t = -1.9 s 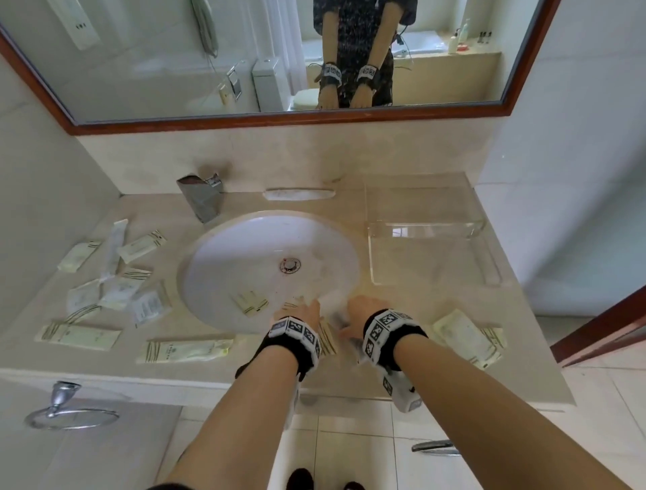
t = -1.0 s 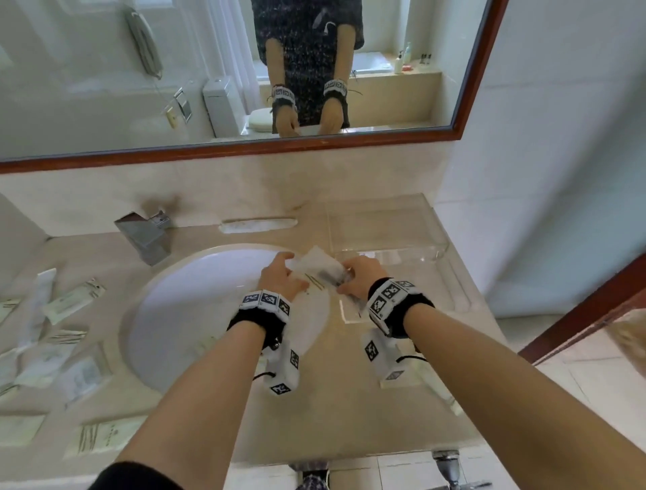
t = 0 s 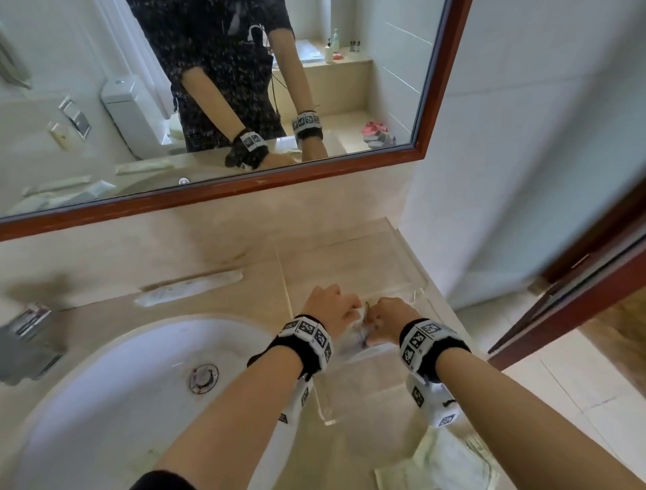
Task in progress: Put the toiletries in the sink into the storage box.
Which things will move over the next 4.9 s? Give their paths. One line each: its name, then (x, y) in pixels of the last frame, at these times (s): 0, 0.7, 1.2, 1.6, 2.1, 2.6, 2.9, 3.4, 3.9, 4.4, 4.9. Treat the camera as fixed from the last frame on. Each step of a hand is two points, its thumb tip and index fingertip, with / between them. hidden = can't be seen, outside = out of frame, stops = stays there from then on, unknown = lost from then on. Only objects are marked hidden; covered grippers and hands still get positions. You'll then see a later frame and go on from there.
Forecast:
clear packet with dark item: (353, 341) (362, 357) (360, 370) (368, 378) stops
small cream striped sachet: (361, 315) (359, 328) (354, 333) (354, 340) (354, 340) (354, 340) (354, 340) (354, 340) (354, 340) hidden hidden
long cream striped packet: (402, 476) (402, 476) (402, 476) (402, 476) (402, 476) (402, 476) (420, 466) (452, 449) (372, 358) stops
wide cream striped packet: (454, 462) (454, 462) (454, 462) (454, 462) (454, 462) (454, 462) (448, 477) (425, 422) (408, 302) (350, 318) (335, 335)
left hand: (355, 306)/(358, 297) (335, 351)/(343, 331) (356, 365)/(352, 347) (355, 391)/(364, 346) (347, 381)/(357, 361) (427, 467)/(406, 432) outside/(407, 444) (414, 432)/(400, 423) (340, 361)/(339, 354) (343, 354)/(349, 348) (351, 367)/(359, 354)
right hand: (366, 341)/(374, 332) (376, 358)/(376, 327) (370, 374)/(379, 344) (368, 375)/(385, 357) (377, 370)/(383, 346) (446, 454)/(441, 425) outside/(424, 430) (426, 438)/(420, 424) (425, 290)/(430, 301) (368, 322)/(370, 317) (357, 335)/(367, 335)

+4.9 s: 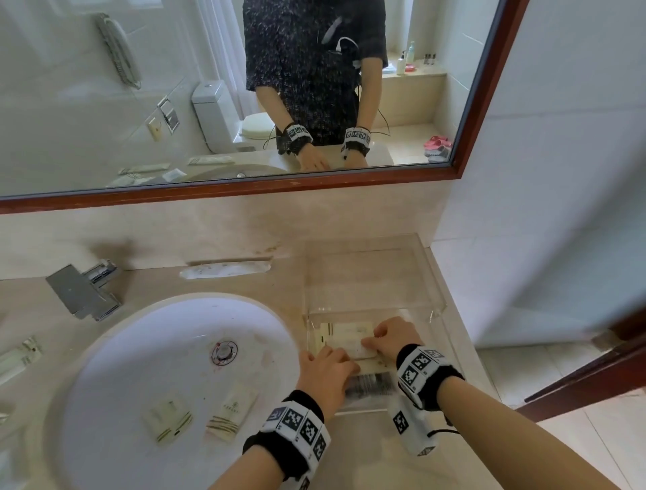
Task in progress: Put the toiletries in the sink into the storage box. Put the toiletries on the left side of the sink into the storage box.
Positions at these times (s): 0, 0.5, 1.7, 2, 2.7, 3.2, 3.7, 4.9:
wide cream striped packet: (345, 338) (345, 332) (338, 330) (359, 330) stops
cream striped sachet: (232, 411) (232, 411) (232, 411) (232, 411) (232, 411) (229, 427) (233, 441) (170, 411)
left hand: (349, 370)/(361, 360) (342, 365)/(345, 366) (344, 361)/(340, 337) (259, 382)/(258, 359) outside outside outside outside
right hand: (362, 341)/(372, 344) (364, 339)/(376, 331) (362, 360)/(344, 341) (298, 349)/(282, 344) (205, 409)/(210, 402) (207, 418)/(215, 404) (209, 420)/(215, 409) (151, 406)/(173, 401)

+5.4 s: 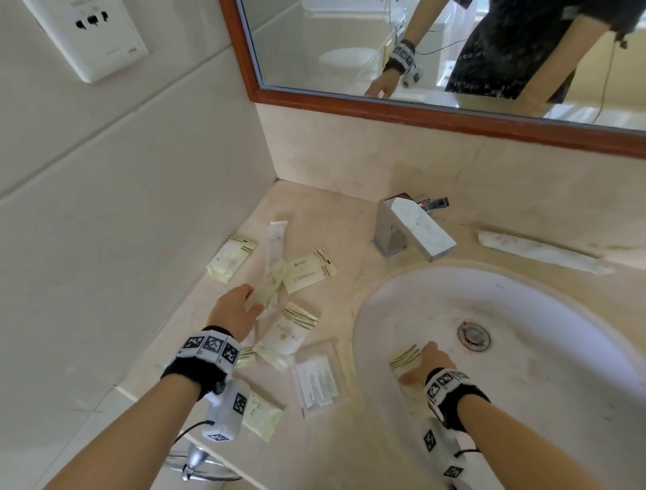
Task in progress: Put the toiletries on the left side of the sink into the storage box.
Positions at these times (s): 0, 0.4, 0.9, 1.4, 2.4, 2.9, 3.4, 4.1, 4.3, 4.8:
cream striped sachet: (410, 372) (404, 353) (448, 333) (579, 374) outside outside outside outside outside hidden
square cream striped sachet: hidden hidden (449, 368) (607, 440) outside outside outside outside outside hidden
long cream striped packet: (265, 288) (302, 311) (316, 327) (407, 302) outside outside outside outside outside outside
cream striped packet: (286, 334) (286, 334) (330, 318) (395, 293) outside outside outside outside outside outside
left hand: (260, 303)/(254, 296) (295, 329)/(284, 329) (296, 334)/(295, 324) (372, 304)/(363, 315) outside outside outside outside outside outside
right hand: (398, 379)/(427, 353) (398, 363)/(418, 359) (444, 321)/(446, 325) (603, 366)/(593, 363) outside outside outside outside outside outside

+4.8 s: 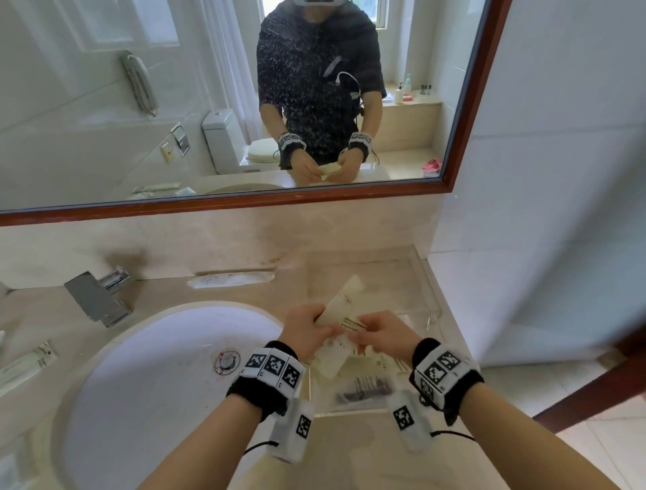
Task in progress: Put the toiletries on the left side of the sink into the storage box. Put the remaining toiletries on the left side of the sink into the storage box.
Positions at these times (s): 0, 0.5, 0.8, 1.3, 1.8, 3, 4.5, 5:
long cream striped packet: (340, 302) (382, 345) (380, 344) hidden hidden hidden hidden hidden
cream striped packet: (338, 347) (431, 299) (418, 317) (391, 335) (393, 336) (379, 340) hidden hidden
clear cotton swab packet: hidden hidden hidden hidden hidden hidden outside (5, 406)
left hand: (342, 326)/(333, 327) (368, 344)/(373, 338) (361, 349)/(377, 339) (351, 367)/(362, 361) (349, 375)/(357, 364) (336, 352)/(346, 327) outside outside
right hand: (348, 329)/(345, 335) (446, 310)/(440, 307) (436, 320)/(432, 321) (405, 345)/(403, 341) (405, 340)/(418, 330) (384, 335)/(368, 328) outside outside/(13, 390)

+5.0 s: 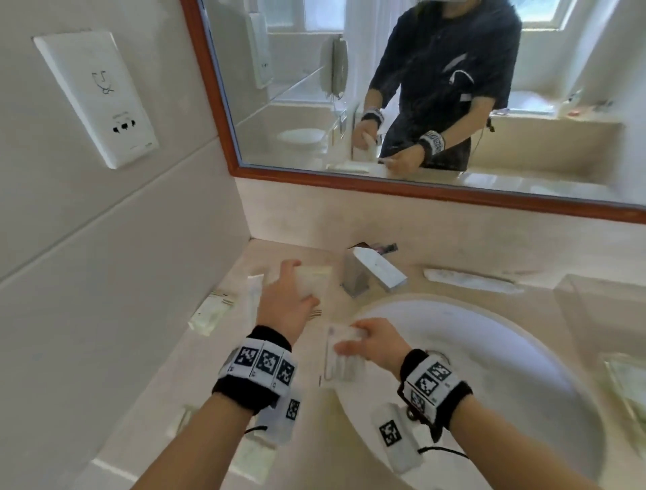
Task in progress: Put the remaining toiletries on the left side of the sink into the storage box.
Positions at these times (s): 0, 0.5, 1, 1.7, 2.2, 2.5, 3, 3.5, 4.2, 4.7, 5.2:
pale striped sachet: (311, 286) outside outside outside outside outside outside hidden hidden hidden hidden
clear cotton swab packet: (344, 354) outside outside outside outside outside outside hidden hidden hidden hidden
small cream striped packet: (212, 312) (212, 312) (212, 312) (212, 312) (212, 312) (212, 312) (212, 312) (212, 312) (208, 307) (219, 305) (244, 274)
cream striped sachet with logo: (286, 313) (286, 313) (286, 313) (286, 313) (286, 313) (286, 313) (286, 313) (286, 313) (271, 325) (280, 325) (279, 289)
left hand: (313, 299)/(298, 264) outside outside outside outside outside outside (502, 341)/(503, 318) (206, 338)/(208, 315) (220, 326)/(211, 309) (247, 278)/(239, 284)
right hand: (331, 347)/(338, 339) outside outside outside outside outside outside (509, 303)/(500, 301) (272, 322)/(260, 301) (282, 326)/(285, 306) (281, 294)/(284, 293)

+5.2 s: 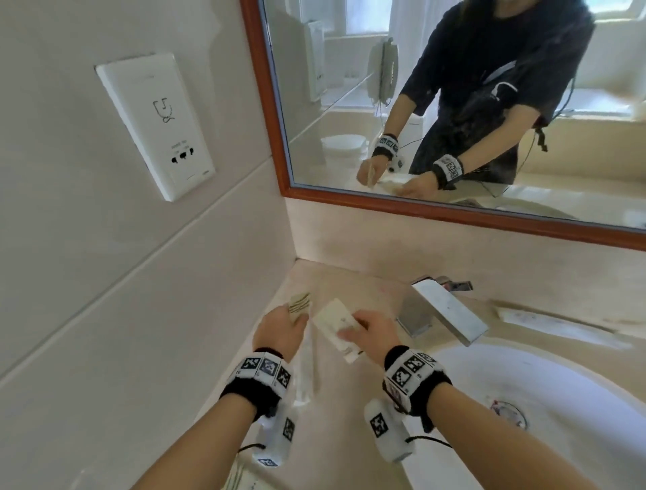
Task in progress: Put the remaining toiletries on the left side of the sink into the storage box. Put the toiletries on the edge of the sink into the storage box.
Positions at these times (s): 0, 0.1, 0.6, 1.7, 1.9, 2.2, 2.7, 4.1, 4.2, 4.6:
small cream striped packet: (299, 305) (340, 291) outside outside outside outside hidden hidden hidden hidden
cream striped sachet with logo: (338, 327) (367, 299) outside outside outside outside outside stops
long thin white packet: (306, 364) (306, 364) (306, 364) (306, 364) (306, 364) (306, 364) (306, 364) (330, 329) (342, 324) (535, 335)
long thin white packet: (561, 328) (561, 328) (561, 328) (561, 328) (561, 328) (561, 328) (561, 328) (556, 337) (556, 335) (627, 319)
left hand: (303, 313)/(293, 317) (339, 296)/(327, 301) outside outside outside outside outside (323, 357)/(313, 353) (331, 357)/(328, 357) (511, 368)/(491, 365)
right hand: (340, 335)/(345, 334) (363, 307)/(368, 314) outside outside outside outside outside (524, 334)/(513, 323) (527, 334)/(516, 325) outside

